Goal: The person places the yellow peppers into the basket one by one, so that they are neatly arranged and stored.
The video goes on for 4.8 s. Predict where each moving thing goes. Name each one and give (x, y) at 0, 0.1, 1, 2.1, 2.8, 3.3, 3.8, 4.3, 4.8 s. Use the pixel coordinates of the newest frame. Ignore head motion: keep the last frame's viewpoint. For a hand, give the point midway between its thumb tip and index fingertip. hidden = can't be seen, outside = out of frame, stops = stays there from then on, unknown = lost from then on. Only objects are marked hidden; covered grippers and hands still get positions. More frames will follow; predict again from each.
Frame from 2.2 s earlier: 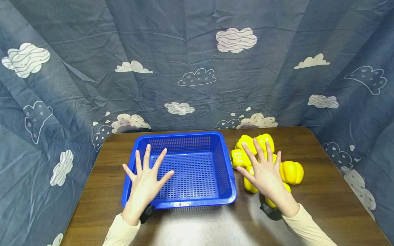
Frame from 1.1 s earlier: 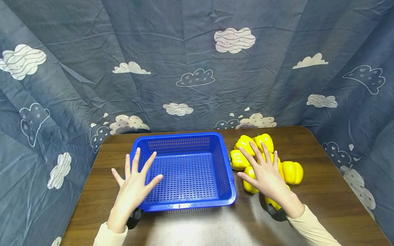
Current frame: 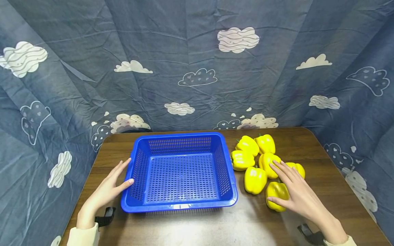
yellow bell pepper: (277, 196) (277, 196) (277, 196) (279, 194) (273, 183) (251, 173) (228, 166) (209, 161) (195, 156)
right hand: (273, 181) (275, 184) (286, 198) (286, 194) (281, 184) (259, 173) (237, 166) (218, 160) (203, 155)

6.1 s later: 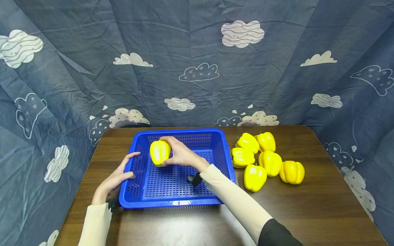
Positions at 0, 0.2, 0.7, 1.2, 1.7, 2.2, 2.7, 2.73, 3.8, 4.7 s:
yellow bell pepper: (160, 153) (158, 154) (156, 155) (155, 156) (153, 157) stops
right hand: (167, 151) (165, 152) (163, 153) (162, 154) (160, 155) (165, 151) (175, 150) (176, 150) (205, 148) (245, 157)

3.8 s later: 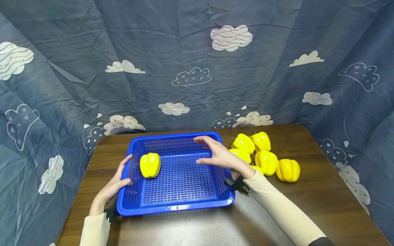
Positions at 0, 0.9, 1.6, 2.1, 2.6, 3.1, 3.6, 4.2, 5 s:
yellow bell pepper: (257, 172) (257, 172) (257, 172) (257, 172) (250, 177) (250, 176) (249, 170) (243, 163) (218, 157)
right hand: (200, 150) (240, 158) (264, 171) (262, 175) (259, 178) (260, 177) (260, 171) (254, 164) (230, 158)

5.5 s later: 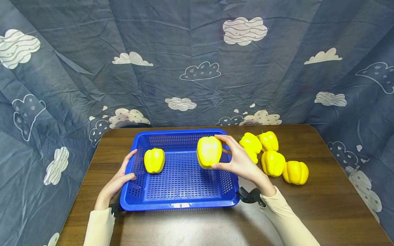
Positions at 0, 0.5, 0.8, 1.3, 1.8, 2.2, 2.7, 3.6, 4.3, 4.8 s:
yellow bell pepper: (209, 152) (192, 148) (185, 148) (177, 148) (174, 154) (173, 157) stops
right hand: (219, 151) (201, 146) (195, 146) (187, 146) (183, 151) (181, 155) (182, 156) (182, 154) (186, 145) (198, 144)

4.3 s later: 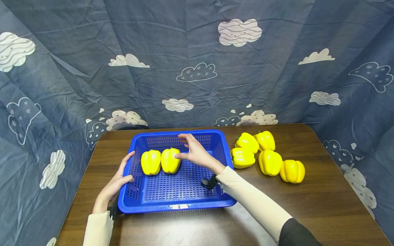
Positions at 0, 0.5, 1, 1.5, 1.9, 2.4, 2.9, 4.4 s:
right hand: (183, 146) (195, 145) (212, 146) (232, 148) (249, 152) (271, 157) (278, 159) (273, 162)

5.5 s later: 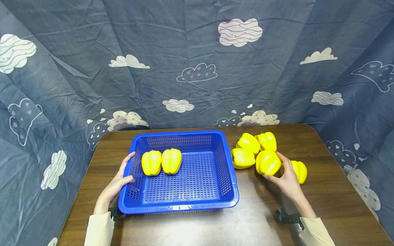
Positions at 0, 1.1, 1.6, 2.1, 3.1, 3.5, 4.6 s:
yellow bell pepper: (268, 163) (247, 153) (228, 153) (210, 151) (192, 150) (191, 152) (190, 157)
right hand: (276, 163) (255, 154) (237, 153) (218, 151) (200, 149) (199, 152) (197, 157)

